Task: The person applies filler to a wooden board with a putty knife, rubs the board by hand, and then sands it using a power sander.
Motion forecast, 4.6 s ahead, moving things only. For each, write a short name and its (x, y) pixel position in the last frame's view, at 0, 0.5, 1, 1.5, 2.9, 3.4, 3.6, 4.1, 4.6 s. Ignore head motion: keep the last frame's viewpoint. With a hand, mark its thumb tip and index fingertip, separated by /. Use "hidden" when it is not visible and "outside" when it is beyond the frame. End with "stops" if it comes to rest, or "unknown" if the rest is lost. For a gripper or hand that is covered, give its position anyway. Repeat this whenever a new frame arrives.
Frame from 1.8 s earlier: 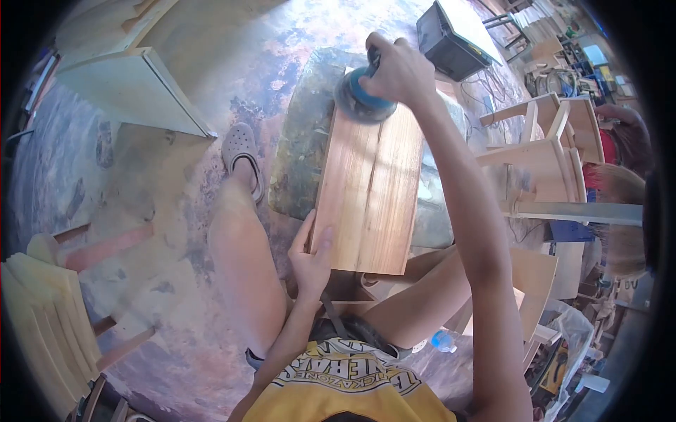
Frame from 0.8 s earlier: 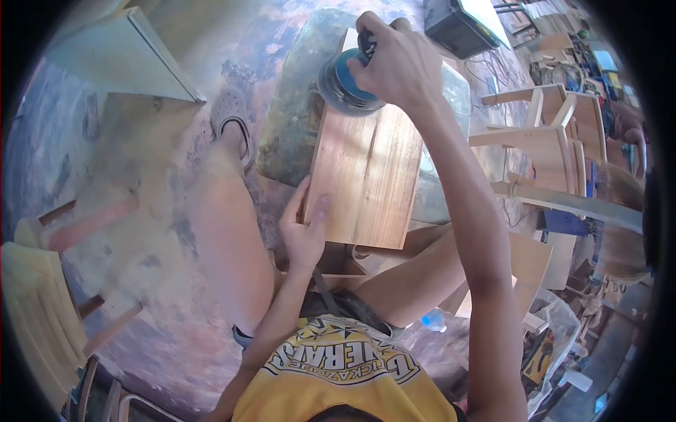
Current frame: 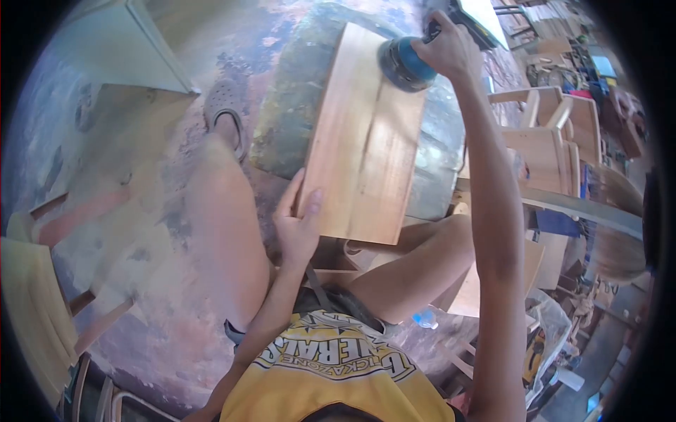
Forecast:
blue power sander: (409, 61) (424, 73) (414, 69) (435, 83) (344, 78) (342, 93) (322, 138) (357, 138) (335, 138)
light wooden board: (368, 135) (367, 139) (368, 138) (369, 140) (362, 149) (360, 152) (363, 146) (369, 127) (370, 130)
left hand: (318, 190)/(304, 169) (317, 191)/(302, 173) (317, 190)/(303, 172) (318, 190)/(302, 170) (314, 212)/(296, 190) (322, 224)/(294, 193) (323, 235)/(295, 208) (327, 212)/(303, 186) (328, 211)/(320, 198)
right hand: (416, 39)/(431, 21) (435, 54)/(447, 41) (434, 54)/(443, 37) (453, 68)/(464, 59) (360, 51)/(367, 29) (360, 70)/(370, 49) (334, 116)/(339, 80) (366, 127)/(379, 90) (348, 113)/(360, 85)

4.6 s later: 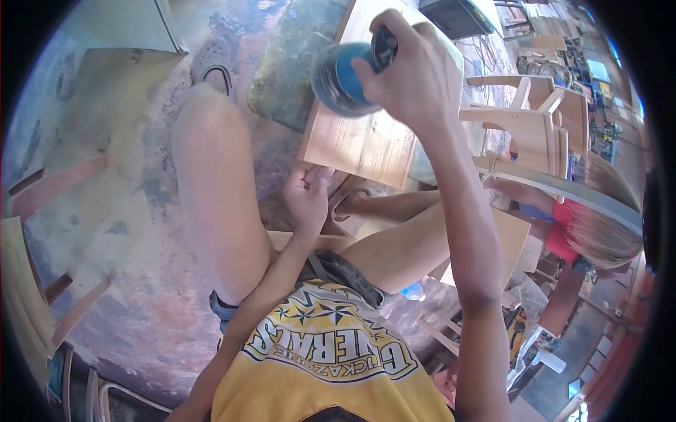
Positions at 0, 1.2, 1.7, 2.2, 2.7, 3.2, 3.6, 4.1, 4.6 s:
blue power sander: (352, 77) (329, 139) (315, 128) (372, 120) (398, 132) (378, 95) (363, 111) (414, 119) (426, 139)
light wooden board: (375, 84) (376, 62) (367, 80) (379, 80) (391, 79) (386, 63) (374, 63) (378, 90) (390, 97)
left hand: (327, 165)/(317, 152) (264, 165)/(308, 144) (263, 167)/(310, 146) (313, 161)/(316, 139) (366, 157)/(310, 109) (365, 147)/(319, 104) stops
right hand: (368, 53)/(384, 29) (347, 117)/(362, 85) (335, 111)/(354, 84) (389, 97)/(402, 69) (411, 122)/(426, 91) (399, 89)/(412, 61) (393, 96)/(408, 70) (433, 116)/(450, 101) (448, 133)/(465, 116)

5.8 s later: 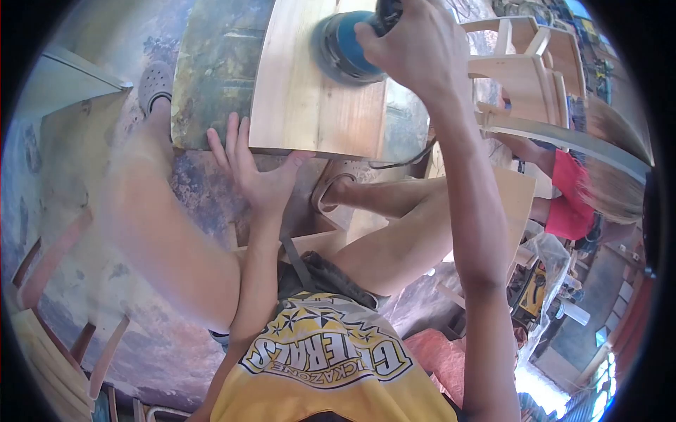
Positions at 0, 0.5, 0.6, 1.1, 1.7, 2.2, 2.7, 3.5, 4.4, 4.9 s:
blue power sander: (354, 46) (386, 8) (392, 13) (373, 9) (390, 40) (394, 63) (343, 51) (327, 108) (338, 9) outside
light wooden board: (321, 63) (326, 50) (327, 45) (324, 50) (323, 59) (322, 63) (326, 51) (330, 48) (325, 53) (328, 44)
left hand: (314, 147)/(247, 118) (312, 146)/(246, 119) (312, 147)/(244, 117) (312, 147)/(243, 117) (314, 145)/(245, 117) (316, 151)/(245, 118) (311, 150)/(243, 119) (281, 160)/(245, 117) (260, 160)/(245, 115) (275, 92)/(279, 63)
right hand: (377, 29)/(392, 8) outside outside outside (415, 16)/(428, 0) (422, 46)/(433, 29) (358, 24)/outside (346, 86)/(353, 53) outside outside

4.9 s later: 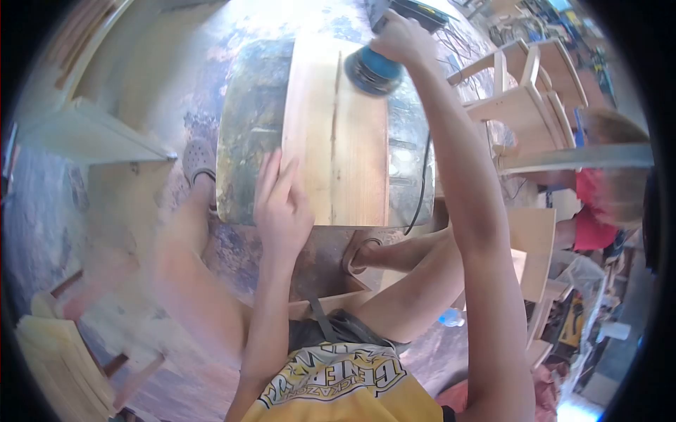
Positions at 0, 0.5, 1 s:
blue power sander: (374, 69) (394, 51) (370, 60)
left hand: (293, 183)/(294, 158) (360, 67)/(339, 36) (360, 190)/(334, 146)
right hand: (382, 39)/(389, 21) (397, 24)/(401, 15) (368, 31)/(368, 14)

